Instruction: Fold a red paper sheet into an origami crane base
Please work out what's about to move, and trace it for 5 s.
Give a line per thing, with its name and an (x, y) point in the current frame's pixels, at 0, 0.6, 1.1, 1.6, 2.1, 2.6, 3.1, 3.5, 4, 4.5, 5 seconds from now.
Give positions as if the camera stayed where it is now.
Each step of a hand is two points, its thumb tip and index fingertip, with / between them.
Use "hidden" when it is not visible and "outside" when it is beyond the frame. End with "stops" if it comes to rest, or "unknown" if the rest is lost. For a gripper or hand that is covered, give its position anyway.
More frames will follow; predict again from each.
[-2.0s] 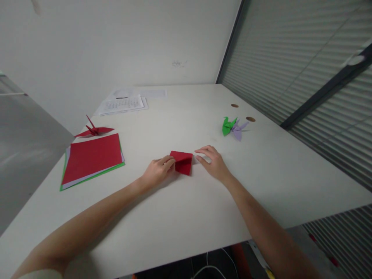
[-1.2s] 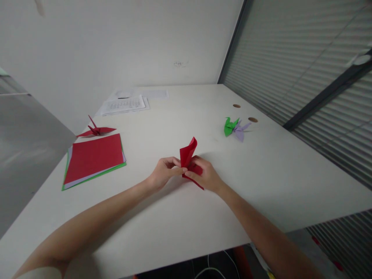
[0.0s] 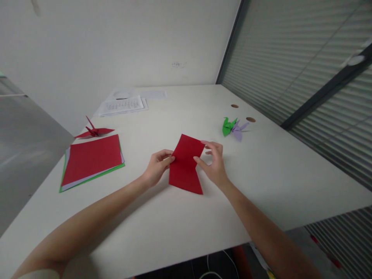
folded red paper sheet: (186, 164) (187, 167) (178, 166) (177, 162) (183, 171) stops
left hand: (178, 157)/(176, 157) (191, 194)/(190, 183) (181, 179)/(184, 171) (186, 177)/(186, 173) (198, 206)/(194, 186) (184, 189)/(189, 193) (186, 190)/(192, 185) (183, 185)/(191, 186) (182, 184)/(193, 182) (183, 187)/(192, 185) (177, 178)/(190, 179)
right hand: (195, 157)/(200, 142) (198, 158)/(198, 144) (196, 180)/(196, 172) (195, 175)/(191, 177) (198, 165)/(195, 164) (195, 163)/(192, 162) (195, 163)/(192, 162) (195, 163)/(193, 162) (195, 163)/(193, 162) (194, 162)/(193, 162) (191, 162)/(194, 162)

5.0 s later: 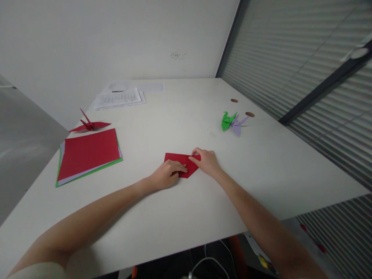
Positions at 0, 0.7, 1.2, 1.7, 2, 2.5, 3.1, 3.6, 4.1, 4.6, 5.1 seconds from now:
left hand: (176, 172)/(189, 173) (184, 183)/(192, 178) (181, 183)/(192, 179) (181, 182)/(190, 180) (186, 187)/(189, 181) (189, 191)/(195, 178) (189, 191)/(194, 177) (190, 193)/(196, 174) (190, 195)/(197, 175) (189, 181)/(195, 176) (186, 176)/(190, 176)
right hand: (190, 156)/(192, 156) (190, 157)/(192, 156) (190, 157)/(193, 156) (190, 157)/(192, 156) (190, 157)/(192, 156) (190, 157)/(192, 156) (190, 156)/(192, 155) (190, 155)/(191, 155) (198, 156)/(202, 157) (197, 156)/(201, 157) (192, 158)/(196, 160)

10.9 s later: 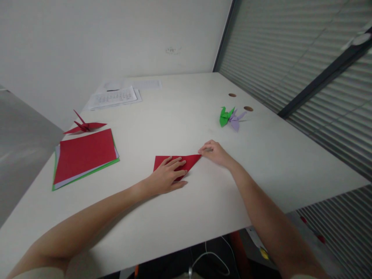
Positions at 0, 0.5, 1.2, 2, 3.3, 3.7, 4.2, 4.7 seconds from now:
folded red paper sheet: (175, 165) (175, 166) (175, 165) (175, 165) (174, 165) (173, 166) (170, 161) (184, 149)
left hand: (185, 183)/(186, 175) (186, 184)/(186, 175) (188, 186)/(188, 177) (188, 187)/(194, 171) (188, 187)/(193, 170) (191, 197)/(186, 175) (178, 173)/(178, 174) (179, 155)/(179, 147)
right hand: (198, 151)/(198, 152) (196, 154)/(199, 155) (197, 152)/(202, 153) (205, 146)/(202, 149) (197, 175)/(193, 163) (200, 171)/(197, 160) (190, 175)/(188, 170) (198, 152)/(206, 125)

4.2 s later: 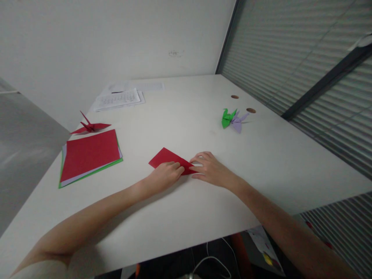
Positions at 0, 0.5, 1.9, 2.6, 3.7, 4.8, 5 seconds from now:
folded red paper sheet: (172, 162) (186, 149) (190, 164) stops
left hand: (180, 174)/(180, 174) (181, 155)/(181, 148) (184, 186)/(191, 181) (178, 176)/(189, 179) (182, 180)/(192, 178) stops
right hand: (192, 176)/(189, 170) (200, 153)/(208, 127) (201, 162)/(200, 164) (196, 157)/(198, 157) stops

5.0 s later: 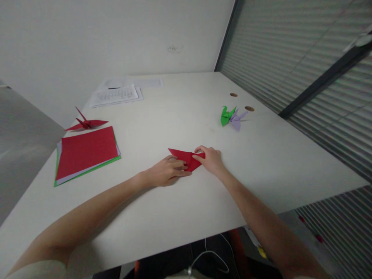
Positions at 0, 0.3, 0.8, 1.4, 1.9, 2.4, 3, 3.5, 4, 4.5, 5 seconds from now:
left hand: (180, 174)/(192, 175) (180, 175)/(192, 176) (175, 169)/(191, 167) (181, 179)/(190, 175) (181, 181)/(192, 173) (181, 180)/(191, 176) (180, 179)/(191, 177) (177, 178)/(190, 175) (179, 179)/(192, 176) (177, 179)/(192, 170) (181, 177)/(192, 174)

